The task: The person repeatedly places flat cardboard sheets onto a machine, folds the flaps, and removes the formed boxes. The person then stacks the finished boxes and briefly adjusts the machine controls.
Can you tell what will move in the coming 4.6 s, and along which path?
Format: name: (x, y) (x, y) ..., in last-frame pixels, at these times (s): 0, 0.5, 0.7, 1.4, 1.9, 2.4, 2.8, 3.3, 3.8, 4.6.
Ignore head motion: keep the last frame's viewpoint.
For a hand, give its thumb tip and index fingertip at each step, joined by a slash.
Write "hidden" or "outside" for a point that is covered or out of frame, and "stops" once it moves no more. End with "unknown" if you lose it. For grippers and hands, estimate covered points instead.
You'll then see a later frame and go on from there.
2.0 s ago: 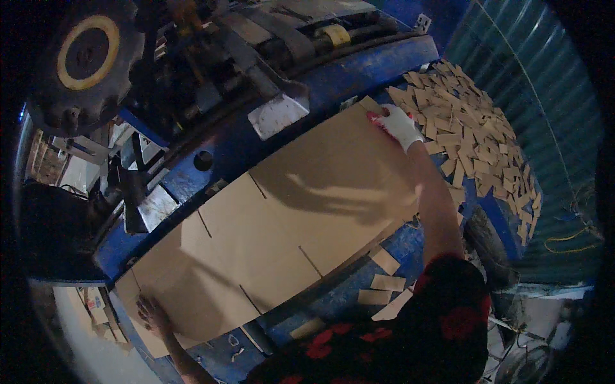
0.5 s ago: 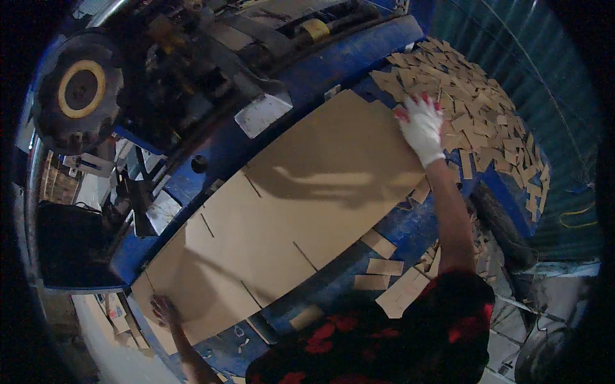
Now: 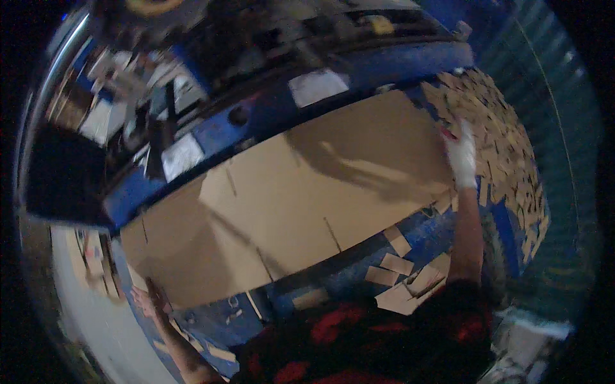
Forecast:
brown cardboard box blank: (283, 200) (268, 216) (266, 230) (276, 241) (264, 211) (239, 111) hidden hidden hidden hidden
brown cardboard box blank: hidden hidden hidden (275, 208) (275, 208) (275, 208) (275, 208) (280, 195) (274, 184) (275, 192)
left hand: (148, 279)/(136, 284) (155, 295)/(145, 303) (142, 307)/(137, 303) (195, 310)/(181, 299) (201, 270)/(190, 251) (177, 167)/(168, 147) (156, 201)/(148, 192) (158, 287)/(147, 288) (153, 287)/(143, 288) (139, 300)/(134, 293)
right hand: (443, 133)/(457, 119) (448, 176)/(456, 162) (468, 164)/(472, 155) (443, 213)/(444, 193) (345, 232)/(324, 221) (292, 120)/(269, 111) (340, 98)/(336, 77) (444, 180)/(451, 161) (439, 170)/(441, 166) (424, 158)/(439, 145)

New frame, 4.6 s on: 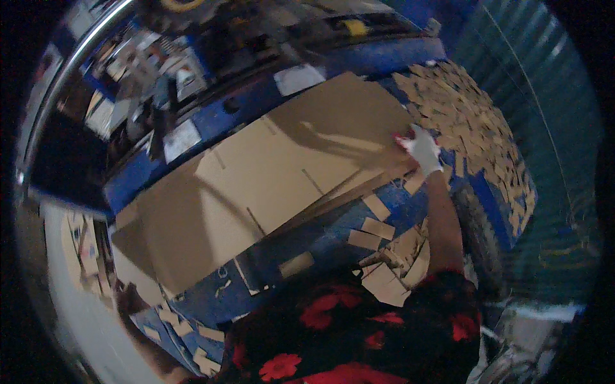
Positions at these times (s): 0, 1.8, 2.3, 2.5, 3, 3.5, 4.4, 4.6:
brown cardboard box blank: (264, 178) (241, 102) hidden hidden hidden hidden hidden hidden
brown cardboard box blank: hidden (247, 189) (263, 176) (265, 184) (273, 192) (260, 187) (237, 167) (233, 137)
left hand: (131, 285)/(127, 279) (183, 152)/(180, 133) (137, 238)/(127, 242) (143, 266)/(131, 275) (151, 283)/(138, 288) (146, 283)/(129, 288) (188, 233)/(174, 210) (188, 198)/(180, 175)
right hand: (399, 137)/(413, 127) (279, 110)/(259, 102) (367, 89)/(381, 72) (380, 98)/(386, 94) (430, 129)/(447, 123) (432, 144)/(441, 131) (327, 185)/(304, 178) (317, 154)/(298, 146)

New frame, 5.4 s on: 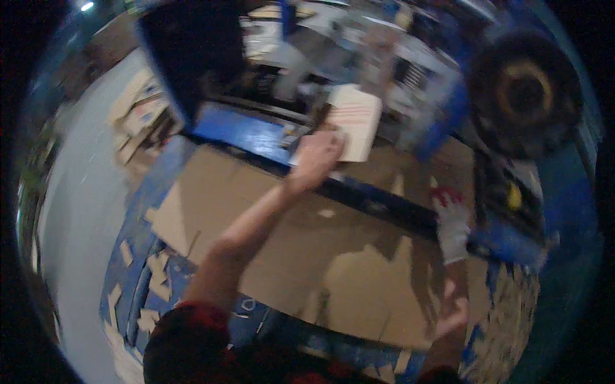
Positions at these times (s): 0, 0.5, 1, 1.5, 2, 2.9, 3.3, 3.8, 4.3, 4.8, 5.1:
brown cardboard box blank: (317, 254) (317, 254) (317, 254) (317, 254) (357, 262) (337, 277) (347, 268) (389, 188) hidden hidden hidden
brown cardboard box blank: hidden hidden hidden hidden hidden hidden (330, 251) (330, 251) (330, 251) (333, 254) (350, 265)
left hand: (333, 151)/(341, 135) (237, 42)/(227, 25) outside outside (175, 147)/(161, 133) (152, 223)/(150, 176) (251, 263)/(251, 242) (311, 187)/(327, 165) (295, 172)/(297, 154) (176, 218)/(157, 206) (167, 205)/(150, 200)
right hand: (443, 215)/(434, 195) (448, 238)/(463, 214) (430, 352)/(447, 348) (430, 340)/(453, 342) (458, 332)/(478, 338) (457, 330)/(473, 318) (404, 348)/(405, 331) (426, 245)/(418, 228) (452, 221)/(461, 204) (435, 352)/(459, 341) (450, 359)/(468, 357)

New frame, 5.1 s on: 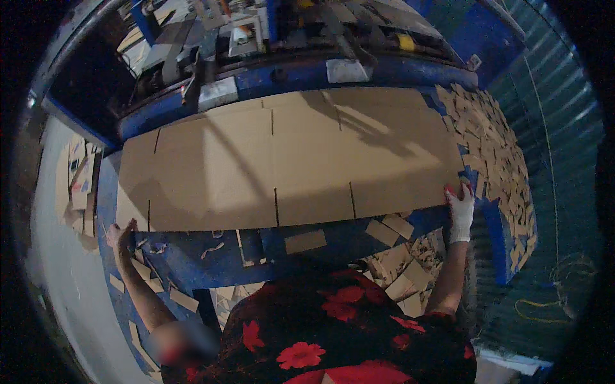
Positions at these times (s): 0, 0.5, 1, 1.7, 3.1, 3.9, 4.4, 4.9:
brown cardboard box blank: (293, 163) (301, 152) (282, 131) (280, 40) hidden hidden hidden hidden
brown cardboard box blank: hidden (282, 200) (282, 200) (282, 200) (309, 150) (280, 87) hidden hidden
brown cardboard box blank: hidden hidden hidden hidden hidden (274, 169) (274, 169) (260, 156)
left hand: (131, 222)/(118, 230) (129, 213)/(128, 202) (216, 190)/(209, 155) (224, 85)/(220, 71) (139, 217)/(138, 209) (224, 110)/(226, 89) (194, 126)/(188, 109) (142, 211)/(126, 220)
right hand: (448, 193)/(465, 185) (464, 166)/(469, 150) (356, 166)/(332, 153) (333, 58)/(334, 48) (445, 156)/(447, 147) (338, 101)/(328, 89) (363, 81)/(362, 65) (448, 171)/(459, 162)

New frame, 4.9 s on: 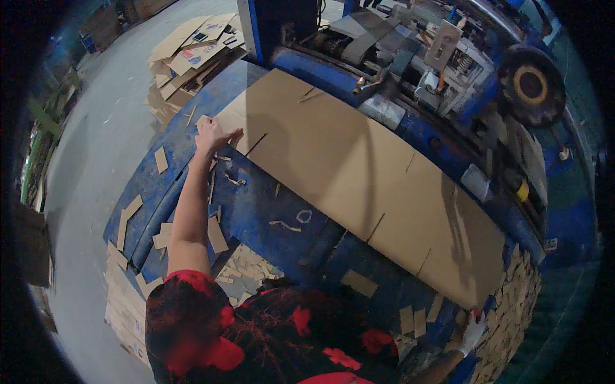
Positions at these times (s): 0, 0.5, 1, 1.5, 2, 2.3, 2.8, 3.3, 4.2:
brown cardboard box blank: (365, 182) (391, 191) (377, 201) (404, 182) (429, 127) hidden hidden hidden hidden
brown cardboard box blank: hidden hidden (379, 190) (379, 190) (379, 190) (379, 190) (379, 190) (405, 203) (403, 233)
left hand: (239, 131)/(216, 123) (216, 108)/(203, 99) (277, 182)/(279, 169) (340, 165)/(363, 146) (386, 109)/(396, 94) (363, 112)/(367, 97) (226, 122)/(213, 118) (220, 109)/(212, 113) (220, 153)/(217, 148)
right hand: (473, 312)/(484, 312) (487, 303)/(495, 294) (433, 303)/(450, 288) (436, 258)/(436, 241) (463, 180)/(459, 163) (481, 190)/(492, 174) (473, 314)/(483, 312) (484, 300)/(491, 288) (470, 322)/(487, 317)

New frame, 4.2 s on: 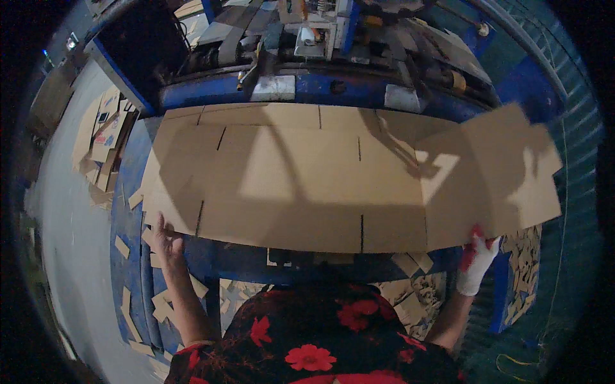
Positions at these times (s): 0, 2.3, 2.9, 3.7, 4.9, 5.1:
brown cardboard box blank: (346, 187) hidden (297, 169) (327, 169) (325, 160) (326, 162)
left hand: (159, 211)/(157, 208) (188, 207)/(180, 172) (231, 209)/(241, 186) (230, 209)/(244, 183) (300, 160)/(290, 141) (298, 159)/(294, 138)

